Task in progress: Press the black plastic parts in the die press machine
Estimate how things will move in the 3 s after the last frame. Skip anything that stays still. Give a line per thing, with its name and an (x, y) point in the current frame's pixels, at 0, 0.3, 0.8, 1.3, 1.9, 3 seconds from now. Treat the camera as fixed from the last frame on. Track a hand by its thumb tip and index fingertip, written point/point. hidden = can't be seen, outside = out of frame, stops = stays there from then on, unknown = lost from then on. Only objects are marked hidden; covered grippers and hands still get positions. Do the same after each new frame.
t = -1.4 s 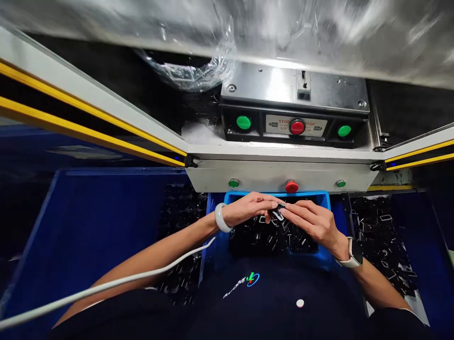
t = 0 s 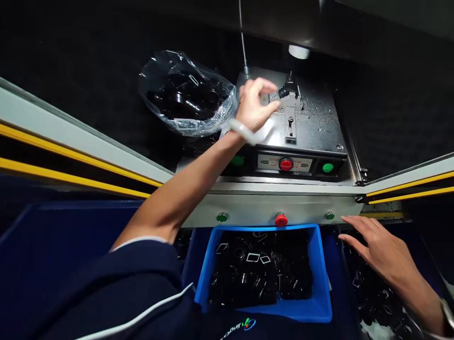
right hand: (343, 234)/(342, 217) (331, 217)/(329, 214) (333, 215)/(330, 215) (333, 216)/(329, 216) (331, 219)/(326, 214) (298, 241)/(294, 230)

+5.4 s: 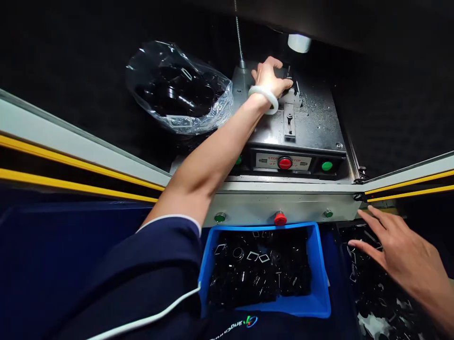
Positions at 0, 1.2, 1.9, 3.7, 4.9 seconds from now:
right hand: (352, 237)/(353, 211) (291, 240)/(285, 237) (300, 242)/(297, 233) (349, 236)/(350, 213) (287, 241)/(286, 240)

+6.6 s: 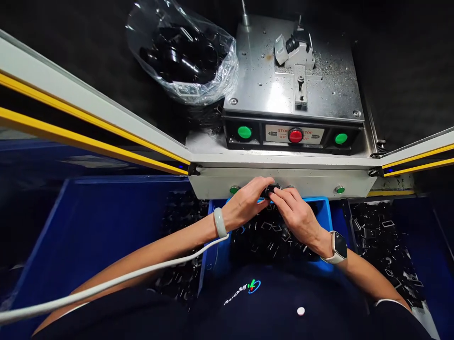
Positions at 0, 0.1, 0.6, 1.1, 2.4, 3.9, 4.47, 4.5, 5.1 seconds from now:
black plastic part: (270, 192) (265, 188) (267, 175) (264, 159) (298, 42) stops
black plastic part: hidden hidden hidden hidden hidden hidden (273, 204) (275, 203) (275, 173)
left hand: (266, 197)/(273, 185) (267, 193)/(274, 180) (268, 178)/(272, 167) (269, 160)/(273, 154) (241, 171)/(247, 166) (248, 229)/(254, 227) (263, 203)/(269, 201) (264, 202)/(270, 200) (284, 176)/(280, 170)
right hand: (279, 204)/(267, 196) (278, 199)/(267, 192) (282, 185)/(267, 178) (292, 155)/(274, 152) (341, 191)/(339, 188) (287, 217)/(284, 214) (301, 204)/(304, 200) (300, 204)/(302, 200) (291, 172)/(288, 170)

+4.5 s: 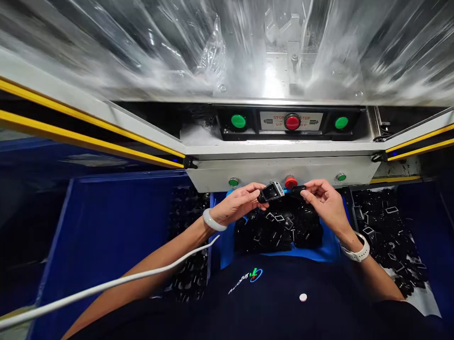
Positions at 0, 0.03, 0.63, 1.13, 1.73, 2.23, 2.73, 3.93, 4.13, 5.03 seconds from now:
black plastic part: (288, 7) (288, 7) (288, 7) outside hidden hidden hidden hidden hidden hidden
black plastic part: (272, 193) (273, 192) (270, 161) (261, 13) (290, 6) hidden hidden hidden hidden (293, 1)
black plastic part: hidden hidden hidden hidden hidden hidden hidden (275, 199) (278, 197) (264, 14)
left hand: (262, 192)/(268, 191) (263, 192)/(269, 190) (280, 163)/(277, 158) outside/(253, 9) (266, 65)/(262, 54) (235, 179)/(237, 168) (262, 202)/(268, 207) (285, 211)/(280, 192) (284, 202)/(286, 186) outside/(251, 5)
right hand: (301, 192)/(304, 188) (299, 192)/(302, 188) (288, 159)/(285, 158) (274, 1)/outside (350, 188)/(349, 175) (345, 176)/(342, 174) (301, 207)/(295, 209) (300, 198)/(301, 194) (285, 198)/(287, 195) outside

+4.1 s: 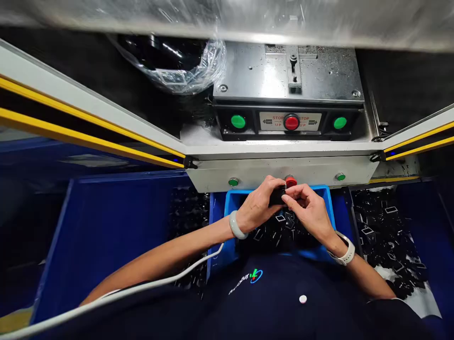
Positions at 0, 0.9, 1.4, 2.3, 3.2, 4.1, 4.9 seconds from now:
black plastic part: (277, 195) (263, 15) hidden hidden hidden (285, 16) (289, 2)
black plastic part: hidden hidden hidden hidden hidden (282, 190) (260, 13)
left hand: (283, 201)/(286, 186) outside/(250, 7) unknown
right hand: (284, 197)/(286, 194) outside (362, 190)/(366, 168) (342, 175)/(342, 173) (308, 211)/(306, 212) (286, 193)/(288, 198) outside

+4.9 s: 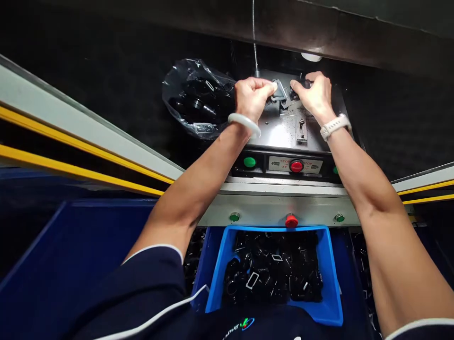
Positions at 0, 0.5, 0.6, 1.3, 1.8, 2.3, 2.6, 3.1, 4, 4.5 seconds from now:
black plastic part: (278, 92) (295, 95) (299, 96) (299, 96) (299, 96) (299, 96) (299, 96) (299, 96) (298, 91) hidden
black plastic part: hidden hidden hidden hidden hidden hidden (273, 250) (275, 240) (278, 98) hidden
right hand: (294, 70)/(308, 81) (356, 236)/(358, 216) (348, 233)/(348, 218) (343, 217)/(340, 215) (301, 249)/(293, 247) (300, 242)/(295, 237) (304, 246)/(297, 241) (292, 243)/(291, 240) (291, 69)/(305, 77) (367, 239)/(365, 214)

